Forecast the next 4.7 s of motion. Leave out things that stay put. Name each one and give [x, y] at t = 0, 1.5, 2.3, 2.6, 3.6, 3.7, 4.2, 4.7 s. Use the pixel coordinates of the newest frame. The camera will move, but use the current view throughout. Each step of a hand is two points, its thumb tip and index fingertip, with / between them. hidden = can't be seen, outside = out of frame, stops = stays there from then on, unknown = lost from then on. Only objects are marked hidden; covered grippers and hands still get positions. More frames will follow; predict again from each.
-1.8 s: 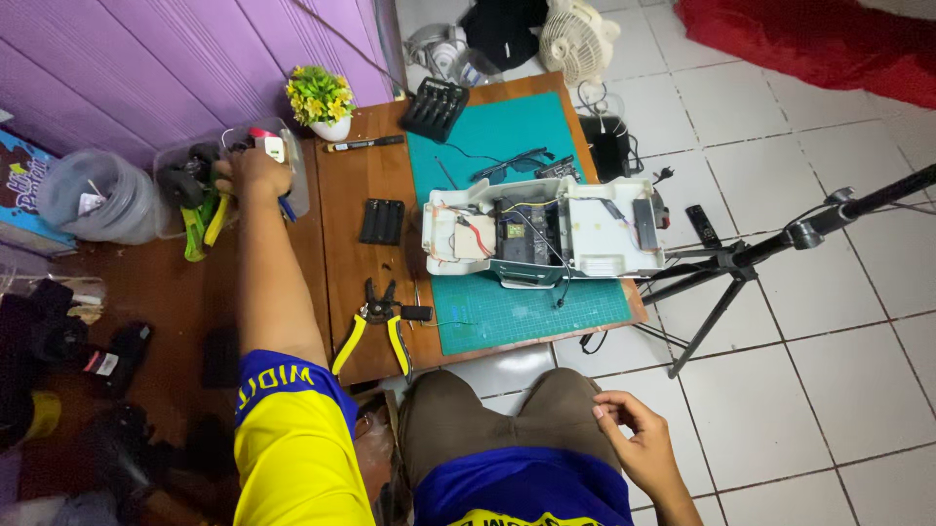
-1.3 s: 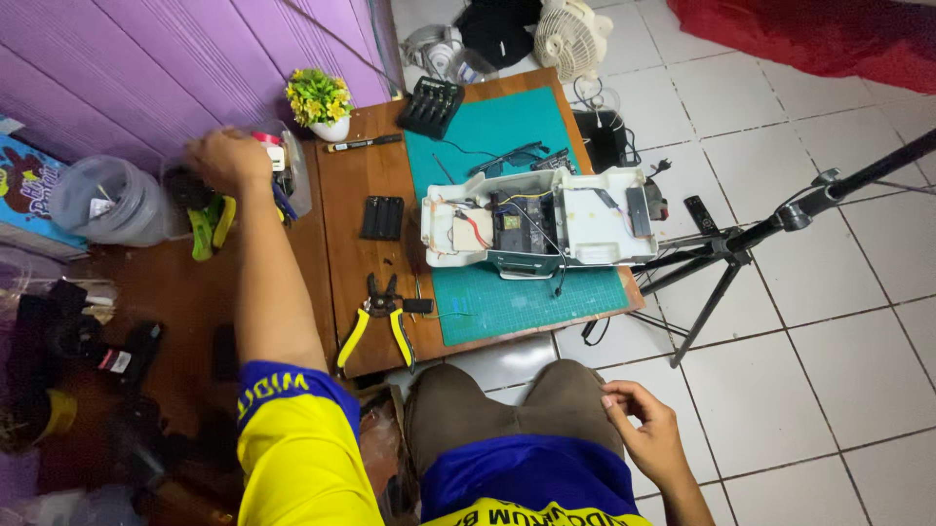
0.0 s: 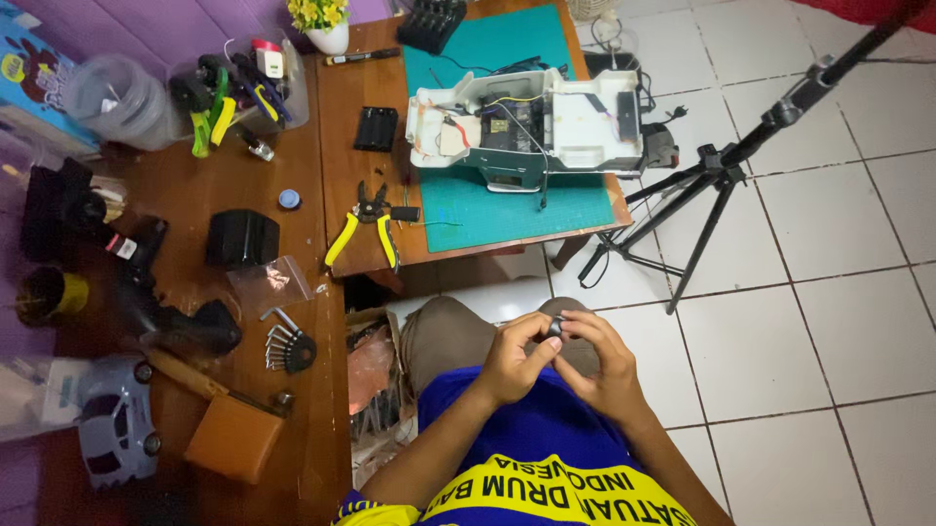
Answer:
small roll of black tape: [554, 329] [506, 267] [487, 232] [484, 228] [433, 268] [433, 269] [435, 235] [435, 235]
short black wire: [526, 131] [526, 131] [526, 131] [526, 131] [526, 131] [526, 131] [546, 134] [541, 122]
left hand: [556, 341]/[558, 340] [505, 266]/[504, 260] [489, 220]/[486, 214] [488, 222]/[481, 218] [445, 269]/[439, 265] [445, 270]/[439, 265] [436, 224]/[430, 214] [477, 216]/[471, 204]
right hand: [555, 356]/[566, 323] [527, 279]/[518, 260] [508, 231]/[507, 224] [502, 226]/[503, 219] [635, 197]/[635, 191] [636, 216]/[634, 215] [588, 257]/[597, 247] [583, 248]/[586, 238]

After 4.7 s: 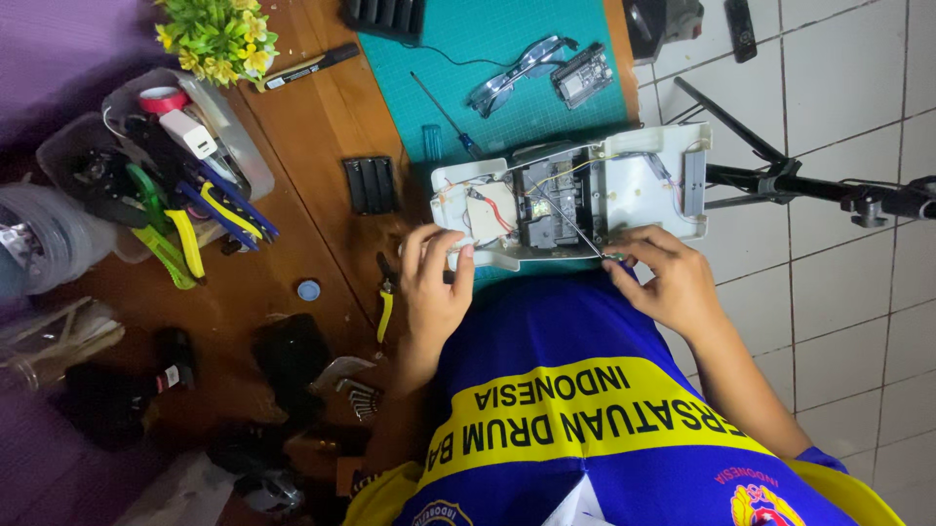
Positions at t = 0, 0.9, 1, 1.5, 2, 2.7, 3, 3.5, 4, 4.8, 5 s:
silver toy pickup truck body with white roof: [567, 197] [567, 197] [567, 197] [578, 218] [581, 222] [581, 225] [585, 227] [583, 221] [582, 227] [589, 236] [586, 234]
short black wire: [573, 228] [551, 222] [552, 231] [485, 240] [501, 236] [526, 235] [533, 239] [531, 255] [475, 234] [542, 216] [540, 213]
left hand: [468, 249]/[458, 235] [587, 282]/[584, 273] [582, 281]/[583, 275] [533, 247]/[545, 229] [541, 240]/[543, 220] [555, 221]/[566, 200] [556, 224]/[570, 199] [572, 258]/[579, 244] [490, 265]/[490, 253] [533, 213]/[529, 208] [534, 203]/[530, 204]
right hand: [605, 267]/[609, 252] [583, 260]/[586, 240] [603, 230]/[601, 218] [593, 161]/[607, 150] [607, 185]/[618, 176] [605, 187]/[614, 179] [607, 191]/[616, 180] [613, 189]/[620, 178] [611, 180]/[619, 174] [556, 214]/[555, 196] [548, 215]/[549, 199]

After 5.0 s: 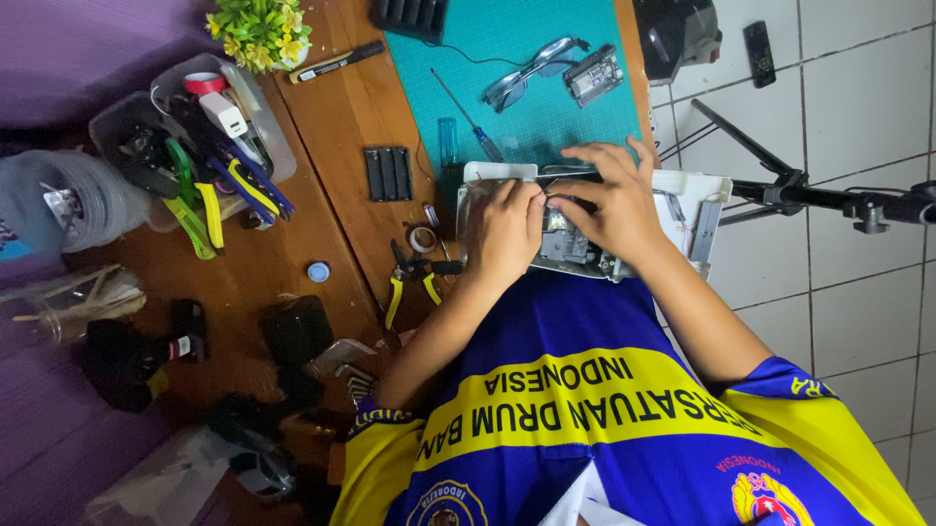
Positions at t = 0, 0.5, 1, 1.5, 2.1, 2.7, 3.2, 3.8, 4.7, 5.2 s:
short black wire: [543, 190] [541, 188] [544, 187] [542, 186] [541, 189] [540, 191] [541, 189] [537, 188] [500, 196] [475, 209]
left hand: [541, 197]/[538, 198] [537, 193]/[533, 192] [543, 194]/[539, 191] [539, 194]/[536, 191] [539, 199]/[536, 195] [540, 200]/[534, 199] [543, 197]/[541, 197] [538, 192]/[535, 193] [504, 197]/[507, 194] [474, 214]/[478, 213]
right hand: [554, 209]/[556, 194] [546, 199]/[554, 195] [546, 200]/[554, 195] [549, 202]/[555, 196] [552, 200]/[554, 194] [551, 199]/[552, 196] [550, 198]/[552, 194] [555, 201]/[556, 194] [564, 207]/[567, 186] [622, 277]/[625, 261]

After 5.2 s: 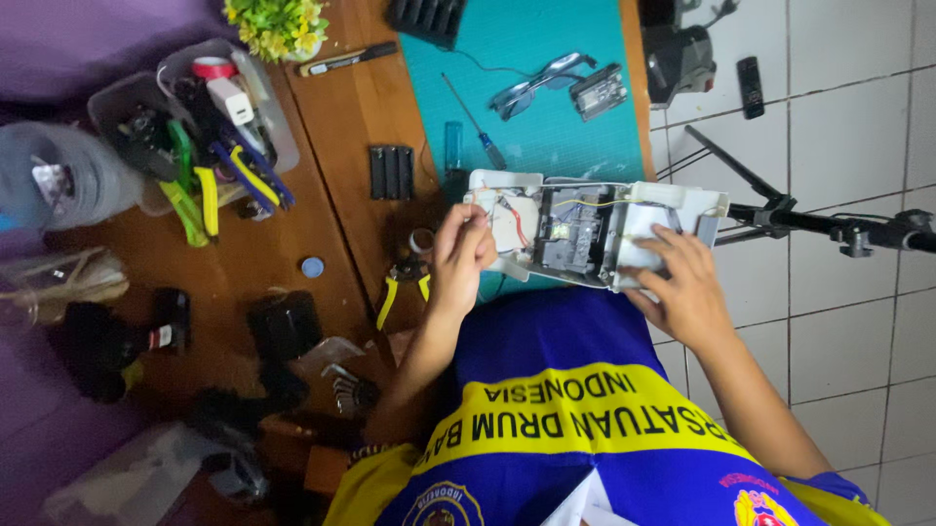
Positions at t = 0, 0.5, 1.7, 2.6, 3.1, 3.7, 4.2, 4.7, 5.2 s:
silver toy pickup truck body with white roof: [591, 232] [571, 238] [560, 248] [534, 205] [533, 204] [529, 185] [522, 190] stops
short black wire: [483, 216] [467, 289] [495, 394] [451, 319] [424, 311] [476, 315] [493, 319] [497, 330] [518, 347]
left hand: [482, 220]/[485, 220] [445, 293]/[450, 282] [483, 407]/[481, 396] [438, 327]/[440, 318] [412, 315]/[413, 308] [454, 327]/[458, 315] [482, 329]/[480, 324] [487, 340]/[479, 341] [511, 359]/[500, 370]
right hand: [623, 294]/[628, 277] [627, 293]/[602, 279] [602, 294]/[604, 263] [594, 247]/[587, 231] [588, 245]/[580, 227] [598, 209]/[573, 200] [592, 202]/[575, 201] [600, 198]/[573, 194] [605, 200]/[580, 197]

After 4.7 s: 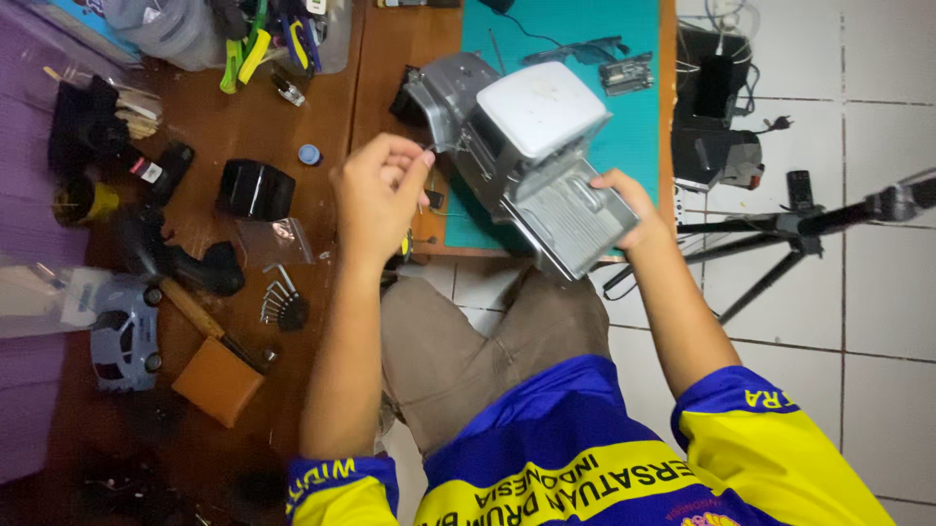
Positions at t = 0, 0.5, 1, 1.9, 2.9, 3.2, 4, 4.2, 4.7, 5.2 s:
silver toy pickup truck body with white roof: [526, 153] [525, 163] [528, 188] [557, 226] [531, 192] [532, 200] [540, 197] [535, 204] [534, 185] [531, 172]
short black wire: [443, 150] [458, 167] [442, 182] [452, 227] [438, 169] [432, 172] [441, 215] [434, 178] [454, 173] [452, 159]
left hand: [429, 157]/[421, 160] [446, 179]/[431, 200] [439, 185]/[422, 202] [429, 227]/[411, 221] [411, 171]/[414, 161] [394, 184]/[392, 185] [402, 229]/[399, 223] [406, 199]/[402, 193] [440, 181]/[440, 177] [450, 166]/[454, 151]
right hand: [600, 181]/[574, 180] [604, 184]/[581, 187] [605, 202]/[581, 200] [616, 229]/[605, 203] [599, 245]/[579, 233] [594, 233]/[582, 228] [595, 227]/[594, 198] [588, 252]/[576, 239] [581, 266]/[567, 242] [575, 263]/[586, 215]

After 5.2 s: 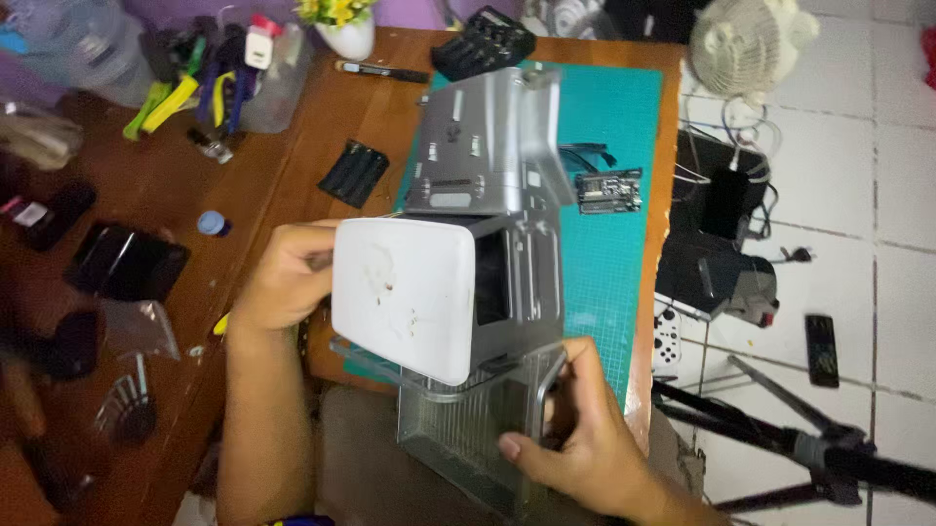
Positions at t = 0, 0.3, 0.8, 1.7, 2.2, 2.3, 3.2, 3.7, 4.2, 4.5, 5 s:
silver toy pickup truck body with white roof: [468, 292] [483, 292] [503, 284] [507, 298] [515, 295] [515, 294] [507, 304] [511, 305] [510, 303] [508, 302] [501, 302]
short black wire: [362, 259] [366, 248] [373, 231] hidden hidden hidden hidden hidden [364, 269] [364, 266] [365, 256]
left hand: [361, 267]/[374, 247] [388, 272]/[398, 262] [403, 227]/[414, 217] [370, 228]/[377, 244] [367, 245]/[379, 249] [363, 238]/[376, 246] [376, 237]/[383, 248] [376, 251]/[373, 251] [358, 261]/[348, 259] [360, 258]/[356, 257] [356, 250]/[353, 249]
right hand: [506, 438]/[535, 364] [518, 446]/[546, 378] [506, 430]/[550, 363] [603, 363]/[560, 328] [607, 350]/[572, 332] [613, 344]/[579, 323] [611, 339]/[560, 338] [611, 340]/[570, 331] [607, 345]/[569, 331] [608, 341]/[567, 330] [603, 343]/[558, 331]

